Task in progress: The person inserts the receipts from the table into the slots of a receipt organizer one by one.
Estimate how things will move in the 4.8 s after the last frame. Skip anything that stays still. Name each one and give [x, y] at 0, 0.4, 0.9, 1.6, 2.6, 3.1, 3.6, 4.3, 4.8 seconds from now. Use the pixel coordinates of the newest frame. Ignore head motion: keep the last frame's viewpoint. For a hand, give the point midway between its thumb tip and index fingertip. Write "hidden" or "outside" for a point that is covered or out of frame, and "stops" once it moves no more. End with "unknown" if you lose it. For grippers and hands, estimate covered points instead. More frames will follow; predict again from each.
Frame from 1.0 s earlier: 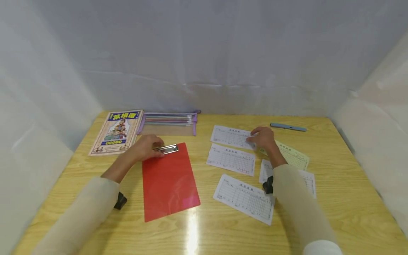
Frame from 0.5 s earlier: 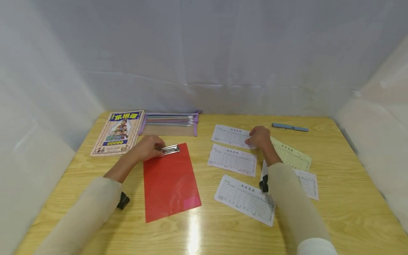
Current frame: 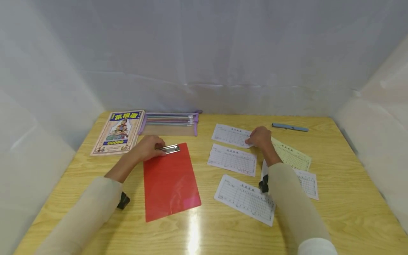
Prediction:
white paper receipt: [234, 136] [235, 134] [235, 129] [202, 151] [171, 166] [168, 166] [168, 164] stops
right hand: [242, 140] [244, 135] [244, 127] [213, 143] [184, 158] [181, 158] [180, 157] [179, 153] [180, 152]

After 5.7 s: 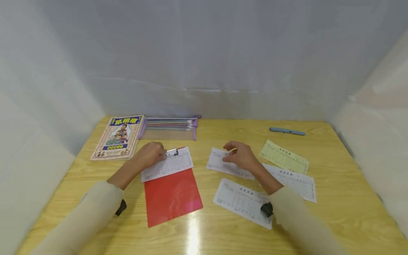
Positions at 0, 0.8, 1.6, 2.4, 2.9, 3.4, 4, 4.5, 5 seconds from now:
white paper receipt: [228, 165] [231, 164] [231, 163] [231, 156] [210, 154] [182, 167] [168, 170] stops
right hand: [218, 153] [241, 164] [241, 159] [239, 151] [221, 149] [193, 158] [181, 163] stops

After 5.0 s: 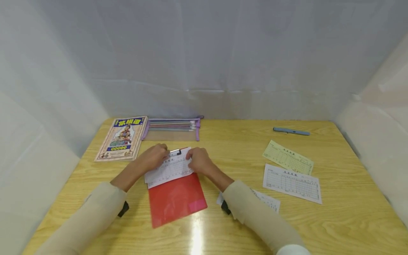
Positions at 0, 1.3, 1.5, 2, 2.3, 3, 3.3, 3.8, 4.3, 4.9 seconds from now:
yellow paper receipt: [288, 158] [288, 158] [288, 158] [288, 158] [288, 158] [288, 158] [295, 156] [295, 156] [292, 151] [269, 143]
right hand: [185, 161] [188, 155] [195, 151] [232, 146] [257, 145] [293, 159] [295, 161] [294, 159] [292, 153] [270, 142]

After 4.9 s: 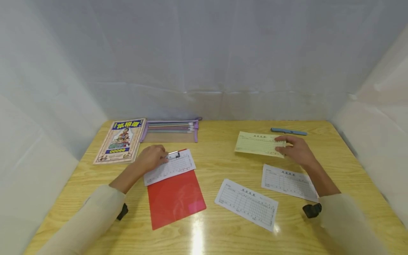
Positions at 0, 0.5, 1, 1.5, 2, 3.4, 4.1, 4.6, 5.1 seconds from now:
yellow paper receipt: [261, 145] [220, 150] [189, 170] [174, 172] [170, 171] stops
right hand: [268, 143] [228, 146] [198, 162] [184, 164] [181, 163] [181, 158] stops

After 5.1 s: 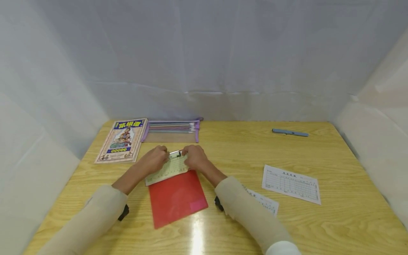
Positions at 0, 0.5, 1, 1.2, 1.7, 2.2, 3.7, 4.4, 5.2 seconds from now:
white paper receipt: [291, 184] [291, 184] [291, 184] [291, 184] [291, 184] [293, 182] [280, 163] [220, 151] [177, 172]
right hand: [181, 157] [199, 154] [239, 157] [257, 160] [291, 178] [299, 186] [288, 159] [230, 145] [188, 161]

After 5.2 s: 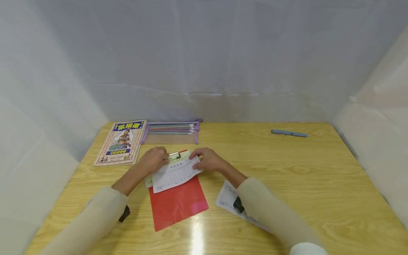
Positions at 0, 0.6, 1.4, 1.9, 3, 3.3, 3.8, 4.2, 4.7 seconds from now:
white paper receipt: [177, 174] [170, 174] [169, 172] stops
white paper receipt: [228, 198] [228, 198] [228, 198] [228, 198] [228, 198] [228, 198] [228, 198] [228, 198] [247, 205]
right hand: [187, 162] [182, 163] [181, 162] [181, 160] [185, 155] [196, 152] [233, 166] [252, 190] [258, 207]

